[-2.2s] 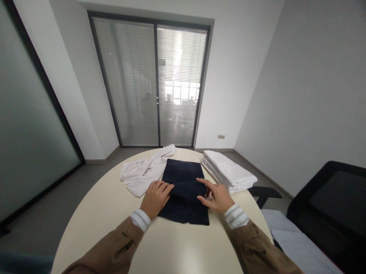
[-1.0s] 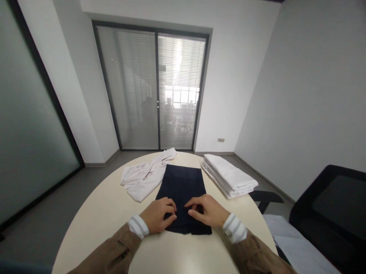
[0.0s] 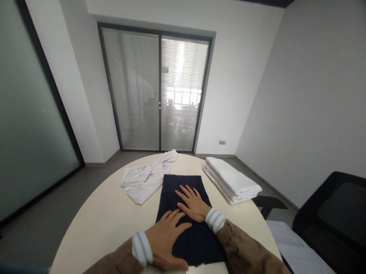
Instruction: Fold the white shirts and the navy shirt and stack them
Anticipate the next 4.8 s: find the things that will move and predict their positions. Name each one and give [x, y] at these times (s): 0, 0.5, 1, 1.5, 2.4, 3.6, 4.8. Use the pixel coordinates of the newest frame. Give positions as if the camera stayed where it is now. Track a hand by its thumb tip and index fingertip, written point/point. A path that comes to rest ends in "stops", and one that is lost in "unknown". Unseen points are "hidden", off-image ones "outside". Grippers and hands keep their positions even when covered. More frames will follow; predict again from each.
navy shirt: [184, 214] [183, 222] [186, 221] [184, 221] [186, 214] [187, 210] [184, 210]
left hand: [186, 268]/[193, 226] [169, 190]/[170, 184] [167, 188]/[167, 181] [167, 184]/[165, 173] [174, 186]/[174, 180] [169, 189]/[171, 185] [179, 210]/[177, 192]
right hand: [178, 204]/[175, 191] [184, 198]/[181, 190] [196, 187]/[200, 179] [198, 180]/[199, 175] [201, 181]/[200, 175] [203, 192]/[200, 186] [181, 202]/[178, 190]

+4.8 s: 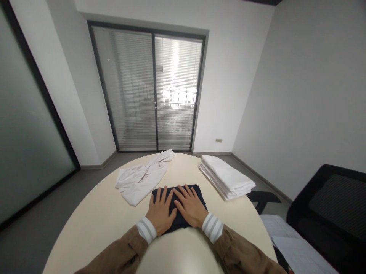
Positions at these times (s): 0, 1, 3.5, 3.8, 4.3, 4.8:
navy shirt: [178, 208] [181, 207] hidden [223, 164] [227, 167] [230, 168]
left hand: [173, 208]/[172, 191] [167, 198]/[160, 186] [167, 203]/[169, 195] stops
right hand: [175, 201]/[172, 189] [192, 192]/[193, 181] unknown

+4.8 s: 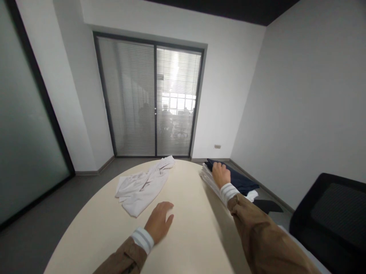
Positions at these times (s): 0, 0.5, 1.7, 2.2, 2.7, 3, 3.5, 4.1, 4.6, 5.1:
white collared shirt: [143, 186] [143, 186] [160, 189] [165, 194] [166, 205] [167, 207] [168, 207] [169, 209] [171, 209] [164, 200]
left hand: [170, 215]/[174, 208] [162, 203]/[166, 197] [136, 210]/[147, 205] [127, 207]/[137, 199] unknown
right hand: [214, 170]/[215, 169] [205, 179]/[213, 169] [187, 197]/[185, 183] [187, 209]/[183, 201] [173, 230]/[171, 222] [174, 226]/[173, 219] [185, 206]/[187, 191] [191, 200]/[193, 199] [200, 192]/[201, 192] [188, 203]/[189, 193]

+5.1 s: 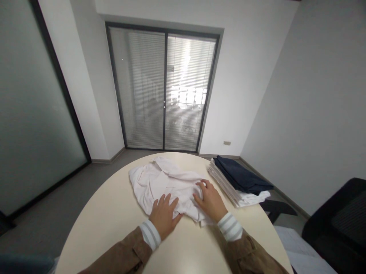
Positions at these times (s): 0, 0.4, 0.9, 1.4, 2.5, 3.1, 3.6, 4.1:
white collared shirt: [170, 190] [166, 197] [172, 211] [175, 219] [177, 217] [178, 213] [178, 211] [179, 207]
left hand: [182, 214]/[178, 199] [197, 232]/[190, 212] [184, 228]/[179, 212] [187, 225]/[182, 206] [151, 190]/[148, 188] [160, 191]/[160, 185] [163, 194]/[160, 183] [163, 187]/[159, 177]
right hand: [194, 195]/[196, 185] [186, 201]/[192, 201] [190, 192]/[192, 183] [194, 196]/[199, 183] [204, 187]/[203, 184] [193, 191]/[189, 184] [199, 177]/[197, 169] [208, 181]/[205, 179]

